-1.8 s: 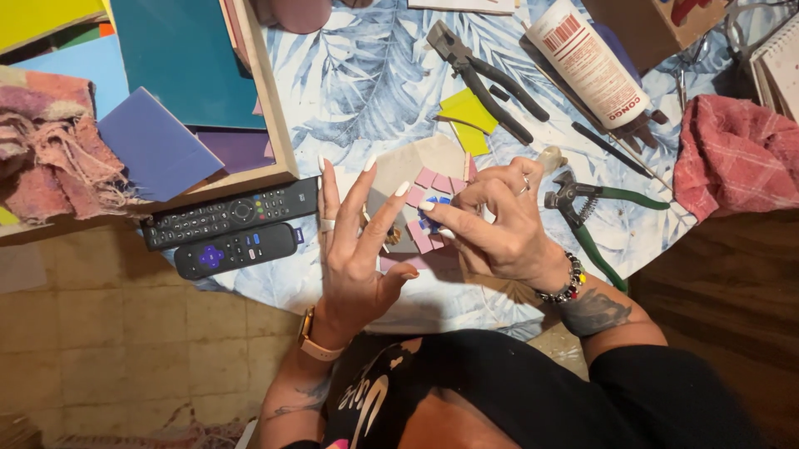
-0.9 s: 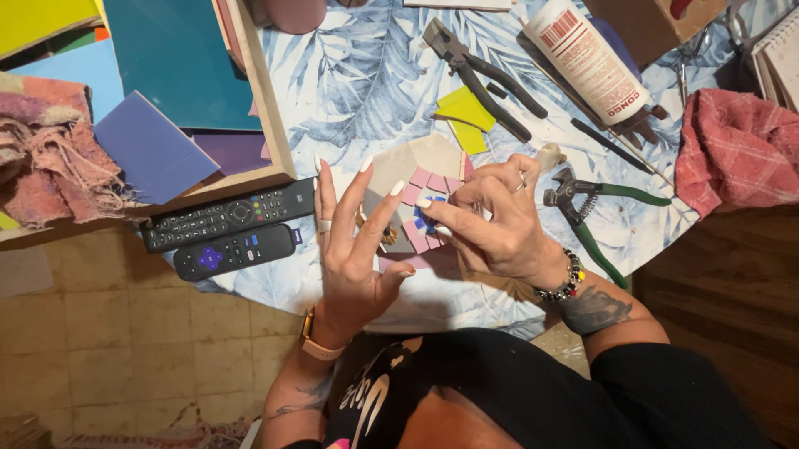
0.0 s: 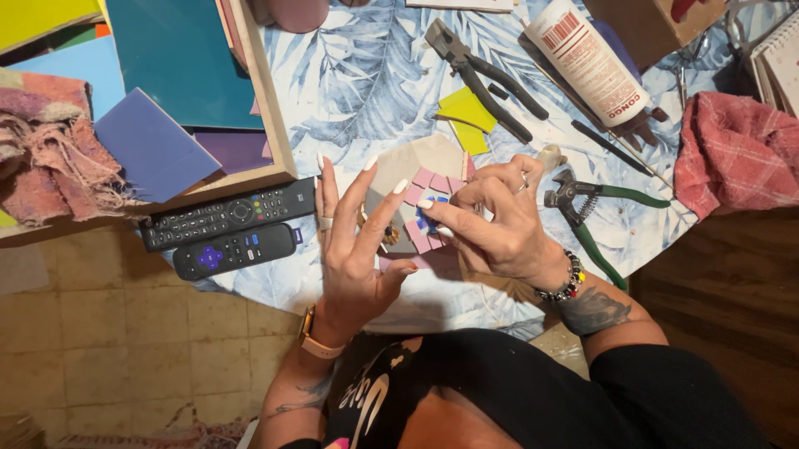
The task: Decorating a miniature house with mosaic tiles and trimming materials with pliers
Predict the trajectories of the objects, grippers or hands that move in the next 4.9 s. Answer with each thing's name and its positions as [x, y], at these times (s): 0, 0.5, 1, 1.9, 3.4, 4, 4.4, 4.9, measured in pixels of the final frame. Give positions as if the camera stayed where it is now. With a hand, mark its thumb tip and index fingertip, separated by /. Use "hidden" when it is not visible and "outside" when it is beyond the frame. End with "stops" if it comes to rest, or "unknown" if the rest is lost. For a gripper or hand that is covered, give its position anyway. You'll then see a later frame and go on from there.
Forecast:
small pink mosaic tile: hidden hidden hidden hidden [456, 334] [452, 331] [405, 318] [401, 320]
left hand: [412, 270]/[404, 189] [384, 295]/[364, 190] [357, 321]/[337, 222] [364, 342]/[357, 246] [445, 336]/[460, 313] [444, 339]/[462, 322] [389, 315]/[396, 305] [376, 324]/[379, 311]
right hand: [446, 218]/[427, 204] [498, 224]/[477, 201] [527, 164]/[497, 159] [536, 171]/[528, 146] [457, 325]/[465, 313] [453, 321]/[454, 320] [481, 277]/[477, 271] [403, 326]/[403, 312]

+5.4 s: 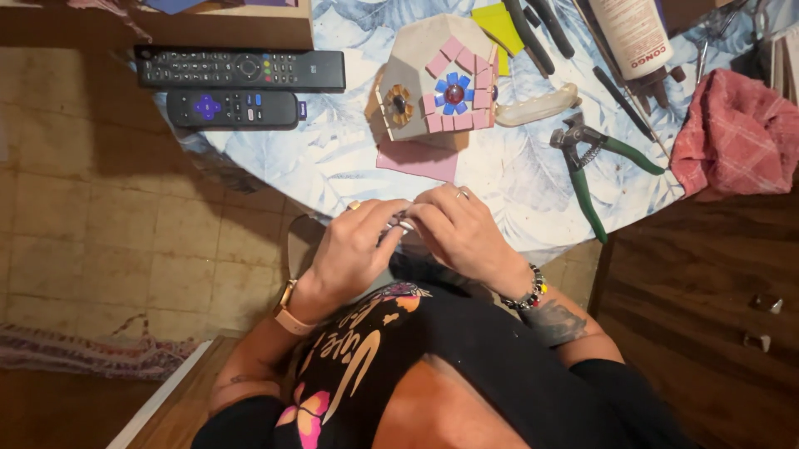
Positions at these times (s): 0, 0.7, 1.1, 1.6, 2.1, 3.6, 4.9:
small pink mosaic tile: [406, 218] [420, 209] [426, 200] [434, 98] [426, 81] [424, 77] [466, 222]
left hand: [399, 226]/[408, 206] [414, 208]/[413, 201] [419, 191]/[426, 195] [387, 132]/[393, 73] [393, 150]/[405, 70] [398, 141]/[405, 62] [454, 210]/[464, 242]
right hand: [412, 218]/[412, 213] [419, 223]/[428, 208] [433, 204]/[437, 201] [440, 101]/[446, 91] [434, 88]/[437, 80] [432, 84]/[435, 73] [466, 222]/[473, 217]

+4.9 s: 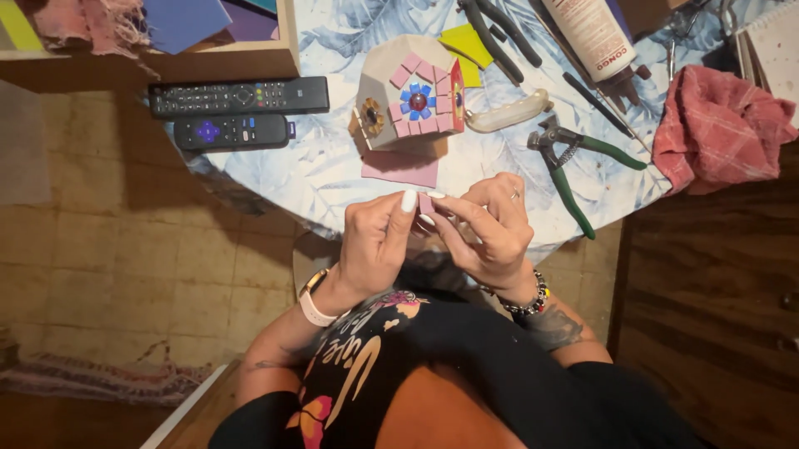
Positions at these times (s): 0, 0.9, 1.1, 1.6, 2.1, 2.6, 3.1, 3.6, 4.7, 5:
green-handled tile nippers: [563, 148] [608, 140] [632, 137] [571, 155] [515, 216] [510, 231] [542, 247] [567, 270] [561, 267] [558, 266]
small pink mosaic tile: [426, 205] [425, 215] [431, 212] [435, 216] [456, 227] [473, 235] [516, 247] [555, 271] [554, 265] [547, 263]
left hand: [412, 192]/[428, 226] [419, 209]/[413, 233] [425, 207]/[426, 227] [428, 209]/[434, 228] [450, 220]/[449, 239] [468, 230]/[458, 248] [513, 240]/[501, 257] [555, 264]/[538, 278] [556, 259]/[537, 273] [547, 259]/[530, 270]
right hand: [430, 207]/[434, 201] [612, 174]/[620, 185] [656, 181]/[663, 217] [573, 190]/[583, 171] [550, 239]/[541, 205] [548, 246]/[552, 223] [583, 272]/[594, 262] [605, 296]/[613, 283] [588, 293]/[598, 280] [587, 292]/[594, 270]

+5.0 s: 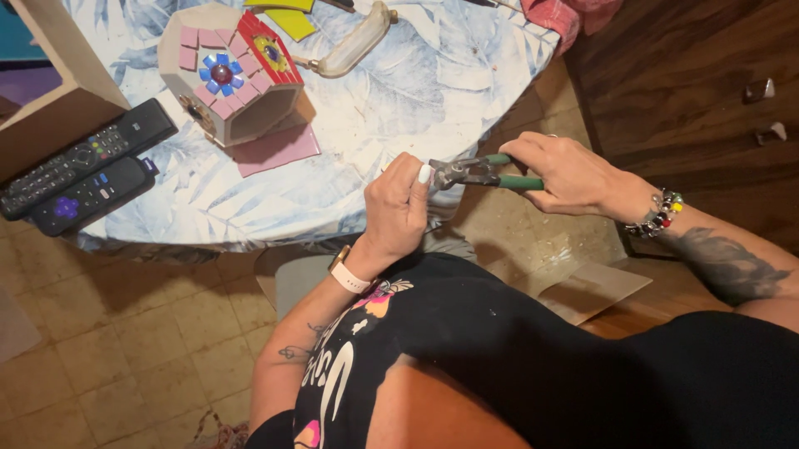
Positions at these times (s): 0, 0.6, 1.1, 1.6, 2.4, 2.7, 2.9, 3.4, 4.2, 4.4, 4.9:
green-handled tile nippers: [477, 172] [478, 172] [469, 159] [379, 130] [321, 106] [319, 103] [311, 97] stops
small pink mosaic tile: [431, 175] [432, 175] [405, 172] [292, 167] [221, 130] [218, 130] [220, 131] [225, 136] stops
left hand: [425, 171]/[422, 191] [424, 170]/[424, 190] [396, 165]/[402, 183] [289, 178]/[308, 191] [198, 126]/[231, 140] [195, 124]/[228, 138] [196, 128]/[231, 141] [204, 132]/[234, 143] stops
right hand: [511, 184]/[508, 160] [511, 184]/[509, 163] [497, 175]/[489, 151] [386, 173]/[376, 155] [336, 152]/[331, 140] [337, 151]/[334, 142] [333, 147]/[331, 143] [330, 152]/[333, 150] [335, 148]/[333, 144] stops

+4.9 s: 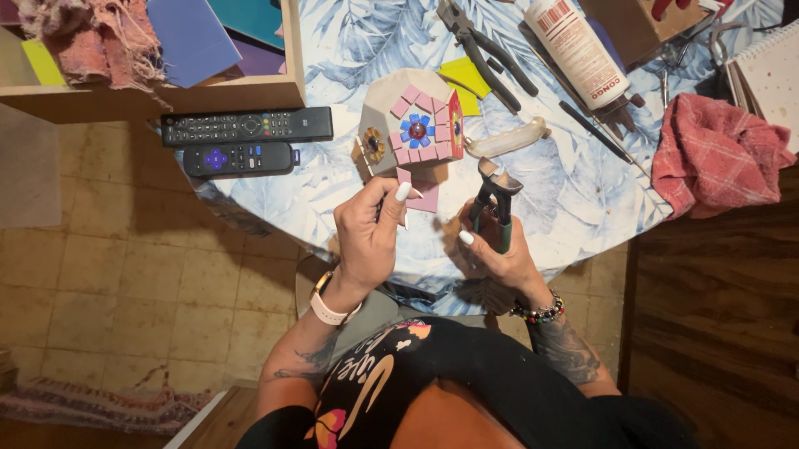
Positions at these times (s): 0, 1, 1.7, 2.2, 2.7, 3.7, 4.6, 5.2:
green-handled tile nippers: [497, 195] [497, 195] [539, 154] [510, 106] stops
small pink mosaic tile: [413, 192] [413, 193] [411, 205] [427, 224] [409, 197] [389, 125] stops
left hand: [401, 185]/[414, 199] [401, 187]/[414, 201] [399, 197]/[410, 213] [412, 212]/[417, 235] [395, 192]/[394, 218] [384, 204]/[373, 126] [384, 201]/[377, 124] [390, 194]/[381, 120]
right hand: [469, 230]/[467, 223] [469, 228]/[467, 223] [524, 195]/[576, 169] [463, 184]/[454, 176] [412, 187]/[394, 186] [392, 111]/[376, 106] [446, 114]/[430, 112] [417, 125]/[402, 117]

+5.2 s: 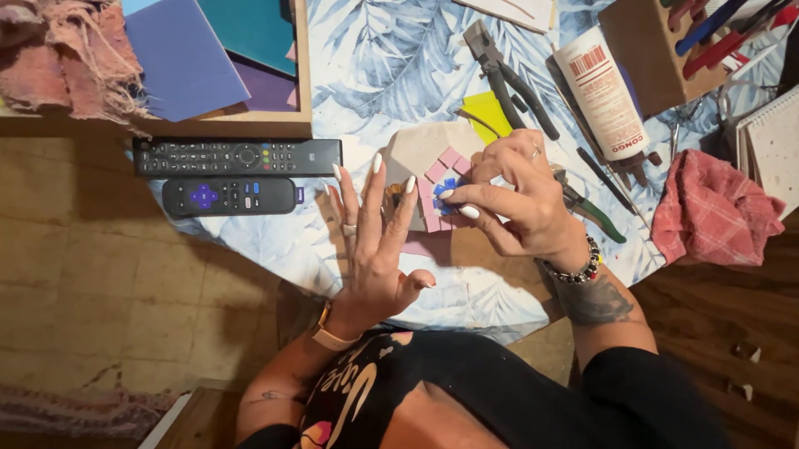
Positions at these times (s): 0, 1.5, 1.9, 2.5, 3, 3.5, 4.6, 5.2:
right hand: [464, 206]/[446, 193] [460, 175]/[435, 144] [462, 184]/[435, 172] [456, 208]/[443, 189] [454, 203]/[440, 190] [463, 204]/[446, 191] stops

